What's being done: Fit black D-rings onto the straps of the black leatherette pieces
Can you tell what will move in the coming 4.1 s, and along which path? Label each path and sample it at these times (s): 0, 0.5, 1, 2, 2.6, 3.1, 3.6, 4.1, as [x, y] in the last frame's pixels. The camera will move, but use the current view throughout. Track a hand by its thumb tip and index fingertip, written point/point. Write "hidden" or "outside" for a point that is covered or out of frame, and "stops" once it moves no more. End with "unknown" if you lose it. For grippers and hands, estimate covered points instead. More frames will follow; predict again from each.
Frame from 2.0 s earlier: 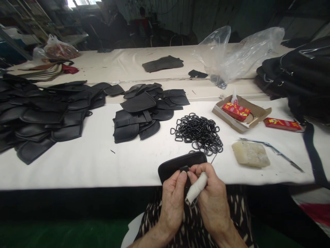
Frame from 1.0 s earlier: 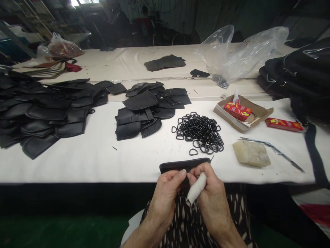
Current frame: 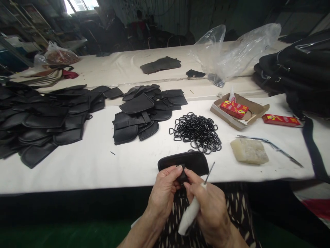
white-handled awl: [193, 209] [190, 203] [266, 203] [294, 176] [248, 181] [240, 180] [235, 194] [246, 203]
black leatherette piece with strap: [183, 166] [184, 165] [188, 160] [191, 154] [193, 158] stops
left hand: [184, 166]/[185, 173] [185, 165]/[186, 172] [188, 161]/[189, 164] [191, 159]/[193, 157] [192, 160]/[198, 162] [193, 159]/[199, 162] [193, 158]/[198, 164] [193, 159]/[194, 163]
right hand: [191, 190]/[184, 188] [189, 189]/[182, 185] [244, 193]/[229, 174] [271, 156]/[267, 163] [223, 168]/[220, 173] [215, 165]/[212, 171] [211, 179]/[212, 185] [217, 178]/[215, 179]

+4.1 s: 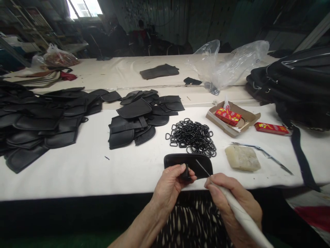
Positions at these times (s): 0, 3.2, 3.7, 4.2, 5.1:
white-handled awl: [238, 211] hidden hidden hidden [191, 165]
black leatherette piece with strap: [122, 132] [122, 132] [122, 132] [122, 132] [174, 187]
black leatherette piece with strap: [135, 108] [140, 125] [148, 129] [150, 126] [147, 129]
left hand: [188, 165]/[189, 170] [138, 143]/[143, 132] [151, 147]/[156, 141] [151, 132]/[157, 131] [172, 164]/[169, 174]

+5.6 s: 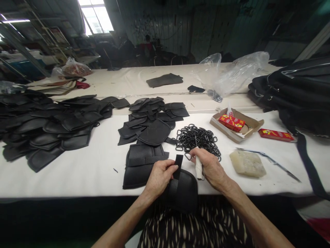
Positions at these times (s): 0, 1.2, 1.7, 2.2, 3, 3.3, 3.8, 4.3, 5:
white-handled awl: [199, 164] [188, 163] [191, 165] [186, 169] [199, 168] [194, 176] [189, 185] [189, 185] [197, 176]
black D-ring: [188, 156] [183, 164] [183, 163] [182, 164] [189, 157] [187, 159] [186, 164] [182, 167] [183, 169]
left hand: [177, 166]/[178, 172] [177, 166]/[179, 170] [177, 165]/[179, 168] [176, 166]/[177, 169] [184, 167]/[185, 174] [185, 168]/[186, 176] [182, 168]/[184, 176] [183, 170]/[184, 160] [184, 171]/[186, 166]
right hand: [195, 159]/[191, 160] [192, 161]/[186, 159] [191, 161]/[186, 161] [184, 163]/[182, 165] [195, 159]/[194, 161] [193, 164]/[188, 167] [187, 171]/[185, 176] [186, 171]/[183, 176] [187, 168]/[190, 167]

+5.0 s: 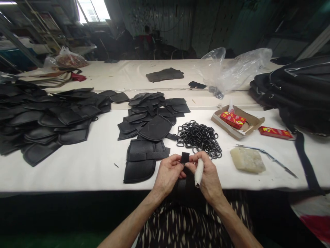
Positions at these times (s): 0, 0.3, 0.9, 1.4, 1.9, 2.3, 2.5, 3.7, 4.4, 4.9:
white-handled awl: [199, 172] [198, 171] [197, 180] [191, 208] [199, 194] [199, 194] [198, 193] [198, 192] [215, 176] [214, 183]
black leatherette piece with strap: [186, 187] [187, 188] [178, 165] [188, 170] [187, 169] [187, 171] [187, 170] [187, 171] [186, 171] [188, 174]
left hand: [186, 166]/[188, 162] [185, 165]/[187, 160] [178, 164]/[189, 180] [186, 167]/[188, 173] [187, 169]/[193, 174] [187, 172]/[193, 174] [186, 171]/[191, 174] [191, 172]/[192, 179] [189, 172]/[190, 177] [188, 175]/[191, 180]
right hand: [189, 163]/[192, 162] [190, 165]/[193, 165] [190, 164]/[190, 171] [189, 196]/[182, 200] [193, 178]/[193, 180] [192, 178]/[193, 182] [193, 177]/[194, 181] [192, 177]/[195, 183] [201, 164]/[208, 167] [201, 168]/[208, 173]

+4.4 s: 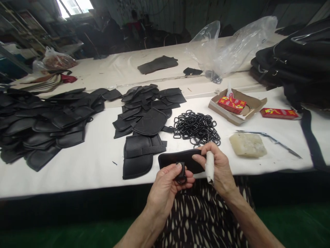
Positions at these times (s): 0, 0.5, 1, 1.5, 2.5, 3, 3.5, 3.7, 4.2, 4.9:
white-handled awl: [210, 166] [209, 173] [209, 174] [208, 172] [327, 188] [302, 164] [290, 159] [307, 164] [234, 167] [220, 167]
black leatherette piece with strap: [181, 163] [183, 167] [183, 167] [183, 165] [184, 155] [182, 150] [183, 149] [183, 149] [185, 154] [182, 153]
left hand: [183, 164]/[186, 169] [183, 168]/[187, 172] [182, 168]/[185, 171] [183, 165]/[184, 170] [183, 158]/[184, 159] [180, 153]/[183, 154] [180, 154]/[184, 152] [180, 154]/[184, 151] [183, 155]/[187, 157] [183, 155]/[187, 157]
right hand: [195, 155]/[203, 157] [195, 160]/[203, 163] [195, 160]/[202, 164] [195, 158]/[202, 162] [292, 162]/[285, 171] [277, 148]/[276, 158] [266, 145]/[267, 154] [278, 147]/[275, 157] [215, 157]/[213, 165] [203, 157]/[202, 164]

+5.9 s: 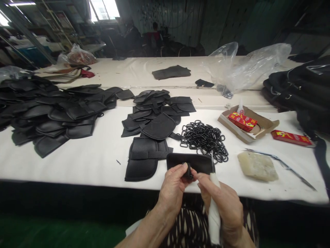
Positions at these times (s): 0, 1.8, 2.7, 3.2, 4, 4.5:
white-handled awl: [214, 207] hidden [202, 167] [202, 165] [213, 173] [210, 182]
black leatherette piece with strap: [190, 165] [121, 98] stops
black leatherette piece with strap: [143, 158] [143, 159] [186, 192] [185, 192] [186, 193] [185, 195]
black D-ring: hidden [203, 162] [202, 152] [201, 152] [199, 164] [198, 166]
left hand: [189, 164]/[191, 170] [161, 158]/[165, 155] [197, 168]/[190, 171] [195, 167]/[191, 172] [195, 170]/[194, 171] [194, 171]/[194, 172]

